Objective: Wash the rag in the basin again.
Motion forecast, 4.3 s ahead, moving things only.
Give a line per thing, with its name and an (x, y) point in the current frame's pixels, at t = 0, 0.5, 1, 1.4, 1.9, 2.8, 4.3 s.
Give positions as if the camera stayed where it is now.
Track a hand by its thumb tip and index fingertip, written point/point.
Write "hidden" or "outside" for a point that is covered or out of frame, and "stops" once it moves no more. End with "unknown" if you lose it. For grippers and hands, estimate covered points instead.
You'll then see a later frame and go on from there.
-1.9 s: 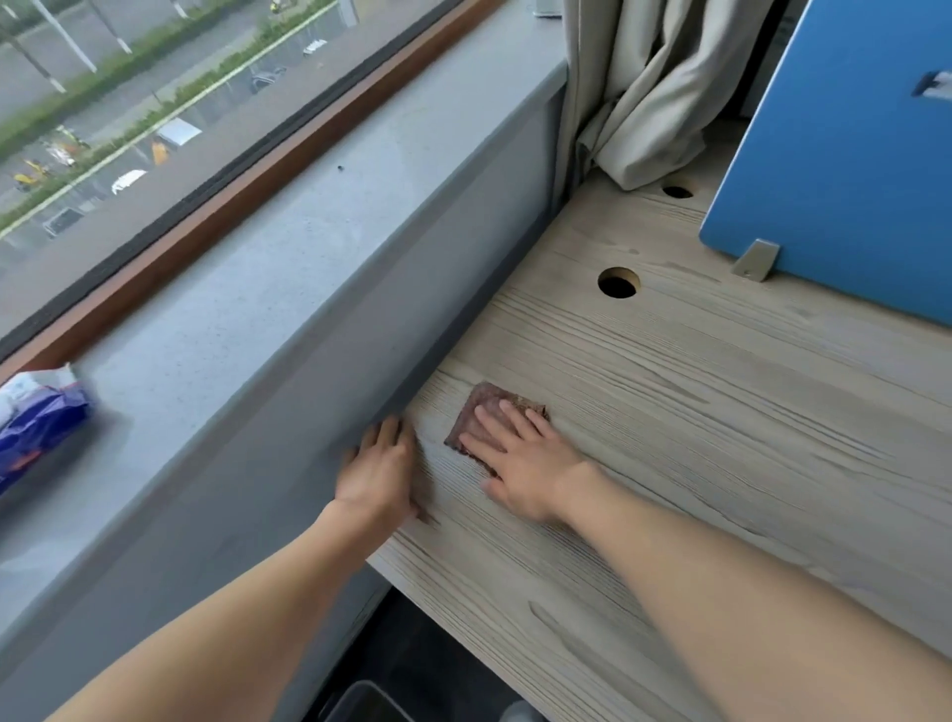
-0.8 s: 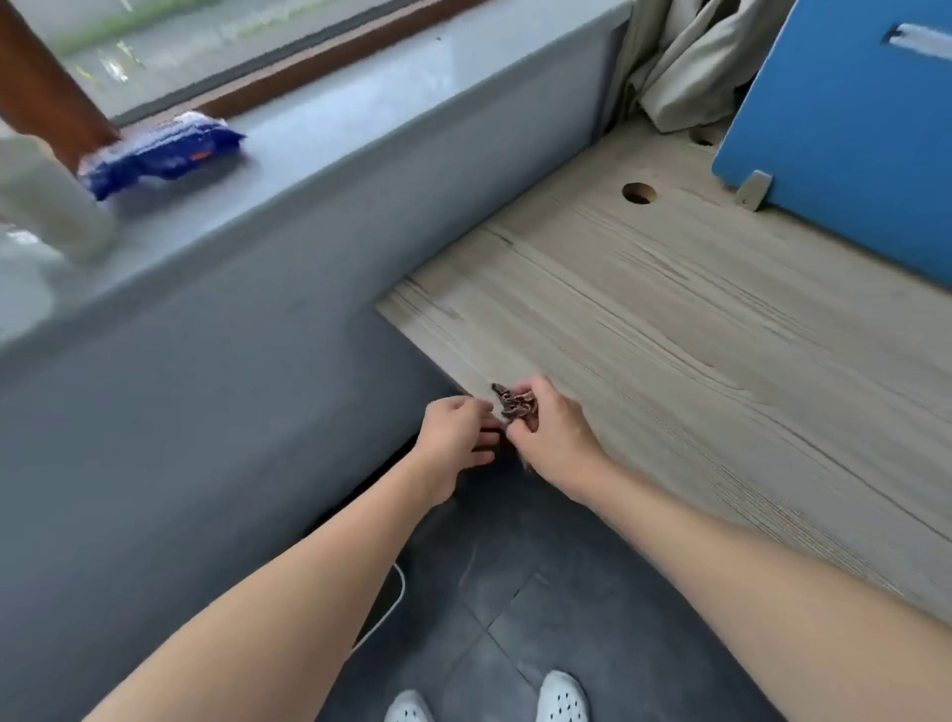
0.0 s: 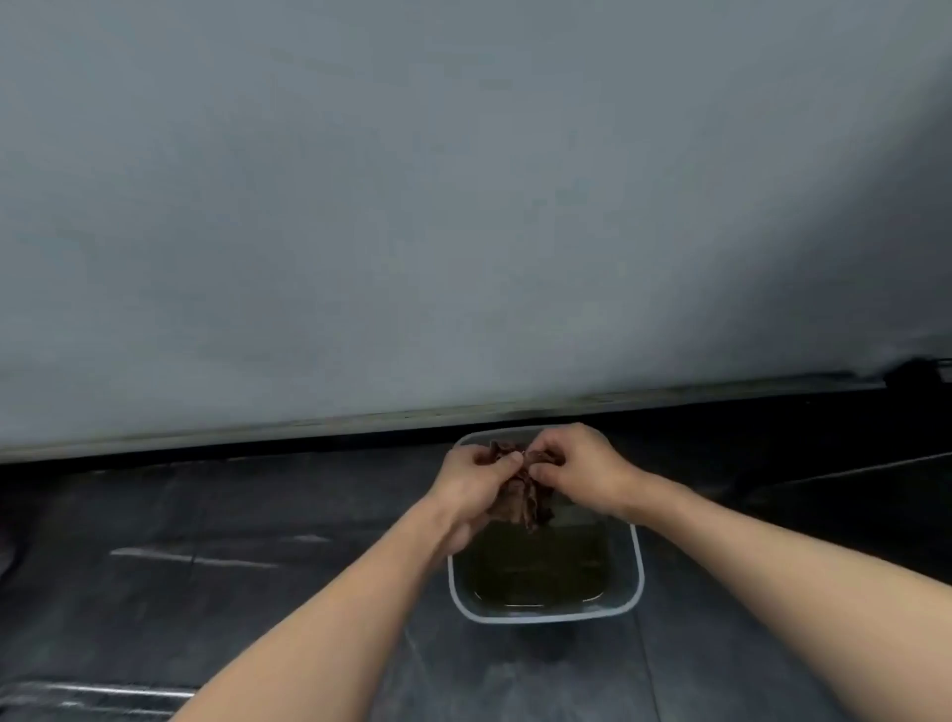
brownish-pink rag: (519, 493) (526, 504) (523, 528) (530, 503) (536, 479) (528, 493) (528, 522)
left hand: (519, 458)/(522, 464) (511, 495)/(514, 502) (504, 527)/(504, 520) (518, 517)/(518, 506) (519, 456)/(525, 464) (518, 518)/(511, 472) (519, 494)/(530, 502)
right hand: (529, 467)/(525, 467) (549, 492)/(536, 482) (562, 504)/(553, 493) (532, 477)/(531, 476) (574, 466)/(560, 463) (560, 511)/(536, 470) (526, 482)/(522, 500)

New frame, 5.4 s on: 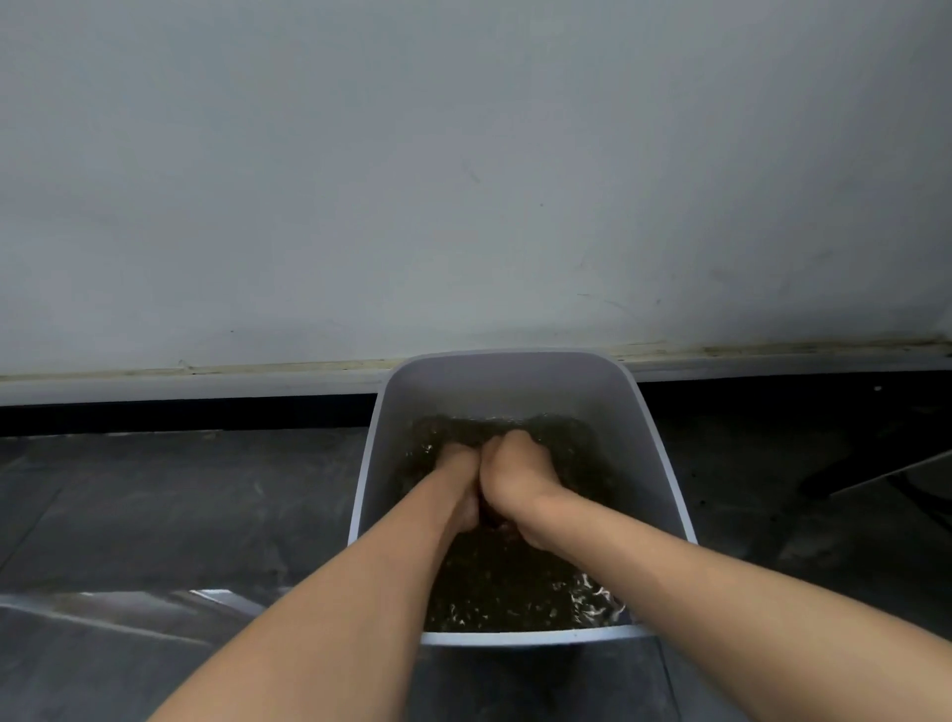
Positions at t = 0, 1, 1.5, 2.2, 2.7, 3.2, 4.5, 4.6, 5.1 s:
brownish-pink rag: (492, 517) (502, 477) (502, 500) (507, 485) (502, 525) (512, 474) (508, 515) (523, 526) (516, 476)
left hand: (480, 452)/(499, 463) (490, 470)/(479, 462) (492, 466)/(506, 479) (495, 475)/(490, 474) (484, 460)/(505, 469) (507, 464)/(498, 457) (509, 483)/(507, 490) (503, 482)/(517, 492) (506, 426)/(525, 440)
right hand: (498, 440)/(483, 465) (522, 464)/(532, 463) (504, 447)/(499, 468) (522, 481)/(527, 447) (490, 446)/(485, 474) (530, 471)/(528, 437) (523, 497)/(520, 472) (515, 465)/(509, 487) (542, 409)/(541, 430)

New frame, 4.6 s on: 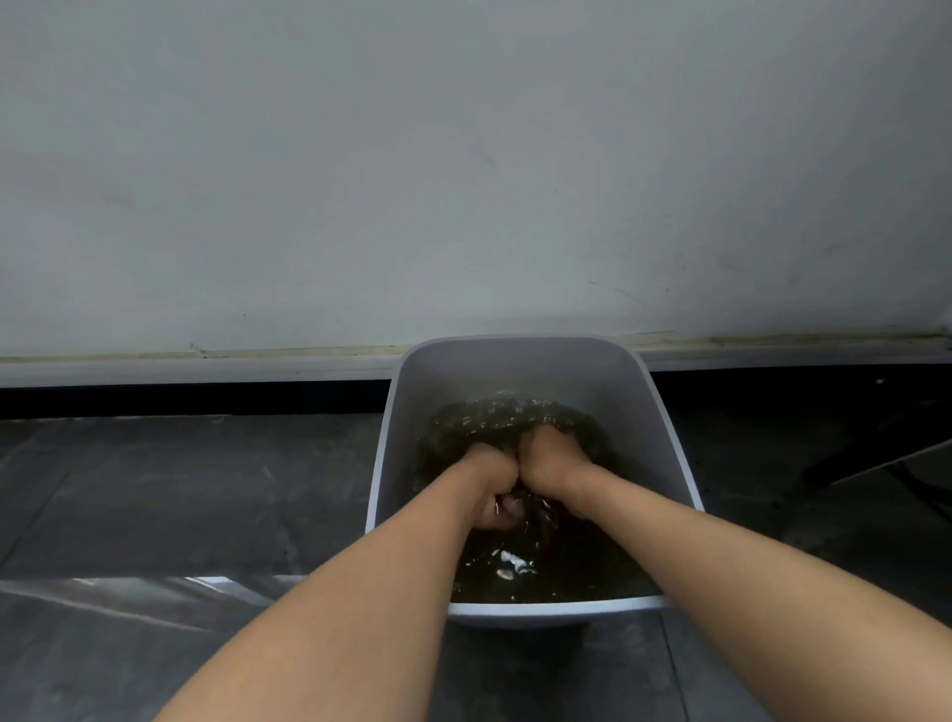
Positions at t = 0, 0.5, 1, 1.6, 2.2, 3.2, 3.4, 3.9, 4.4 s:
brownish-pink rag: (531, 509) (525, 460) (520, 475) (499, 500) (520, 479) (521, 466) (511, 496) (517, 471) (519, 492)
left hand: (511, 466)/(525, 476) (516, 411)/(534, 425) (523, 468)/(536, 482) (492, 438)/(500, 449) (515, 459)/(502, 455) (512, 447)/(495, 450) (509, 458)/(513, 467) (519, 437)/(531, 452) (513, 445)/(516, 464)
right hand: (524, 450)/(518, 471) (552, 395)/(549, 416) (516, 435)/(528, 450) (495, 425)/(490, 464) (536, 479)/(527, 423) (541, 469)/(544, 419) (518, 448)/(513, 451) (542, 416)/(543, 420) (512, 430)/(513, 447)

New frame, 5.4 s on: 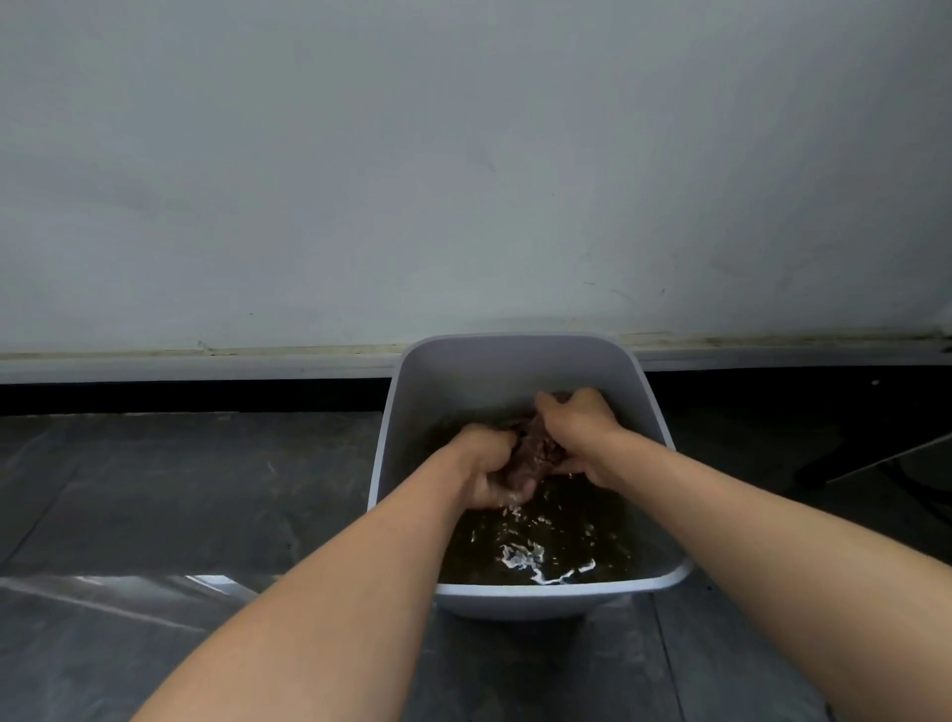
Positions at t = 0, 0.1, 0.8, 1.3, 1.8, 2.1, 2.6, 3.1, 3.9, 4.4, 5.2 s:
brownish-pink rag: (530, 454) (527, 444) (493, 475) (522, 467) (497, 479) (518, 463) (542, 452) (515, 467) (509, 423) (530, 427) (519, 423)
left hand: (513, 442)/(531, 451) (501, 453)/(510, 445) (488, 427)/(512, 439) (519, 442)/(502, 435) (481, 434)/(510, 439) (508, 443)/(519, 452) (509, 494)/(505, 445) (481, 483)/(490, 466) (544, 442)/(538, 433) (535, 441)/(515, 438) (504, 454)/(502, 468)
right hand: (538, 400)/(541, 410) (541, 422)/(556, 404) (504, 412)/(496, 442) (542, 462)/(549, 423) (500, 412)/(500, 439) (550, 413)/(562, 416) (564, 439)/(564, 445) (538, 485)/(529, 468) (541, 424)/(531, 427) (523, 441)/(518, 426) (520, 449)/(521, 426)

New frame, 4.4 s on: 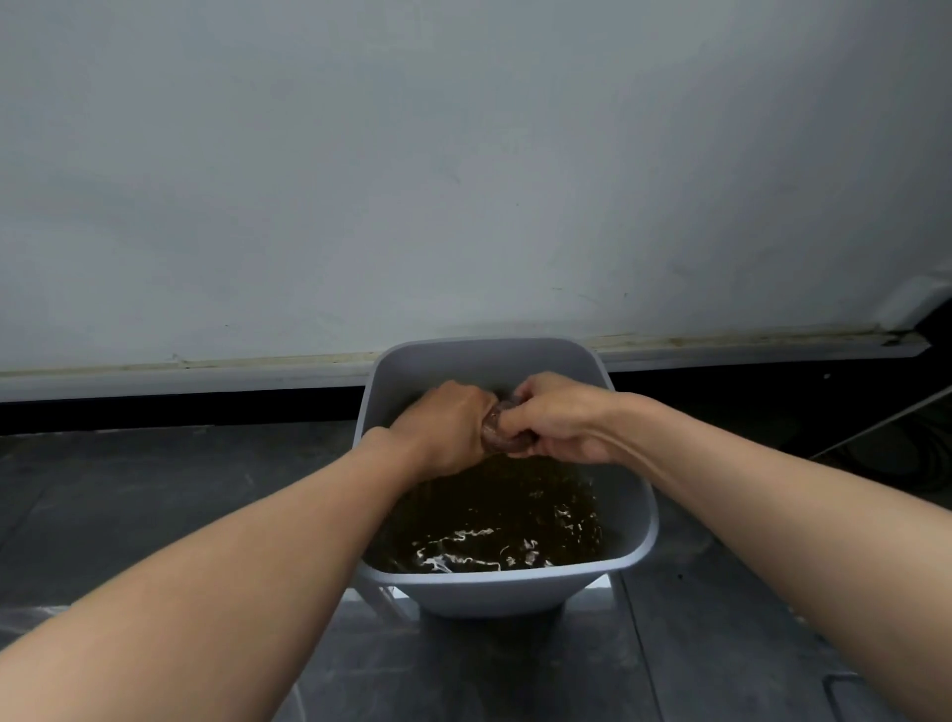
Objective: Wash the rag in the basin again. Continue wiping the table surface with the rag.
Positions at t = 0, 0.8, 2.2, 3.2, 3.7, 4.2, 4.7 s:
brownish-pink rag: (501, 426) (491, 422) (508, 424) (484, 416) (564, 6) hidden hidden
left hand: (507, 440)/(488, 437) (477, 453)/(476, 467) (500, 399)/(486, 398) (460, 429)/(480, 428) outside unknown
right hand: (494, 439)/(489, 425) (492, 448)/(493, 426) (477, 433)/(475, 429) (492, 387)/(484, 369) (572, 27)/(586, 35) unknown

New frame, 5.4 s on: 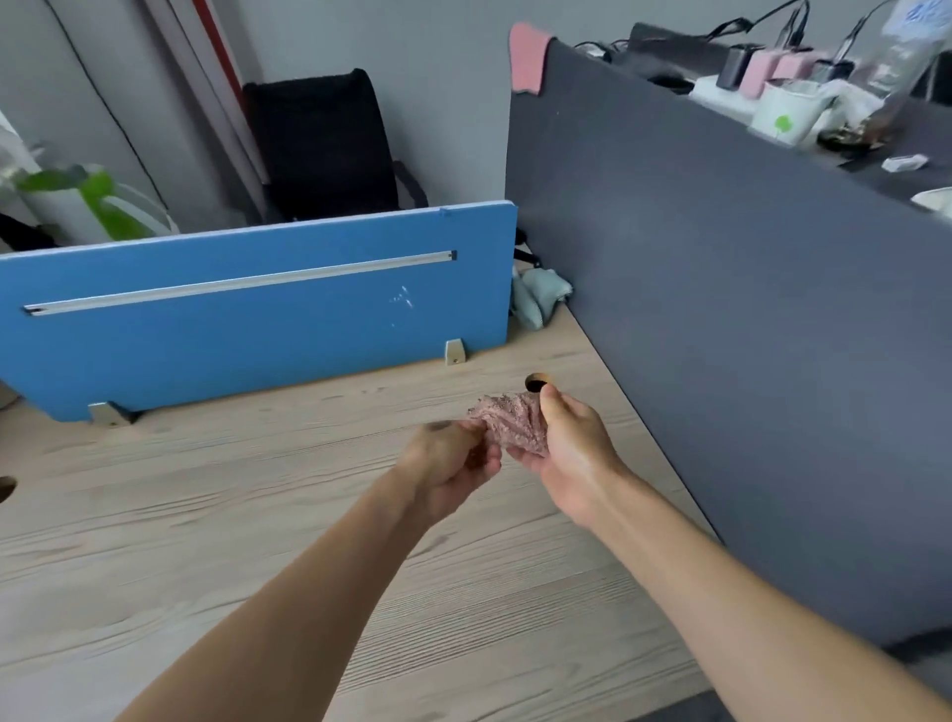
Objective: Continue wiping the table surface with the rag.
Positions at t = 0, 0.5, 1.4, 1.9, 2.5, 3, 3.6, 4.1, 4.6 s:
brownish-pink rag: (510, 423) (568, 389) (605, 422) (629, 416) (605, 420) (598, 439) (625, 456) (662, 568) (664, 540)
left hand: (478, 440)/(485, 429) (572, 393)/(572, 405) (599, 375)/(605, 384) (621, 382)/(595, 397) (545, 388)/(560, 392) (522, 403)/(544, 410) (573, 447)/(561, 443) (595, 542)/(597, 477) (590, 594)/(592, 498)
right hand: (538, 384)/(513, 398) (601, 358)/(590, 370) (622, 380)/(622, 370) (625, 376)/(626, 379) (670, 387)/(663, 379) (643, 429)/(637, 417) (677, 419)/(675, 433) (712, 583)/(695, 549) (659, 572)/(654, 537)

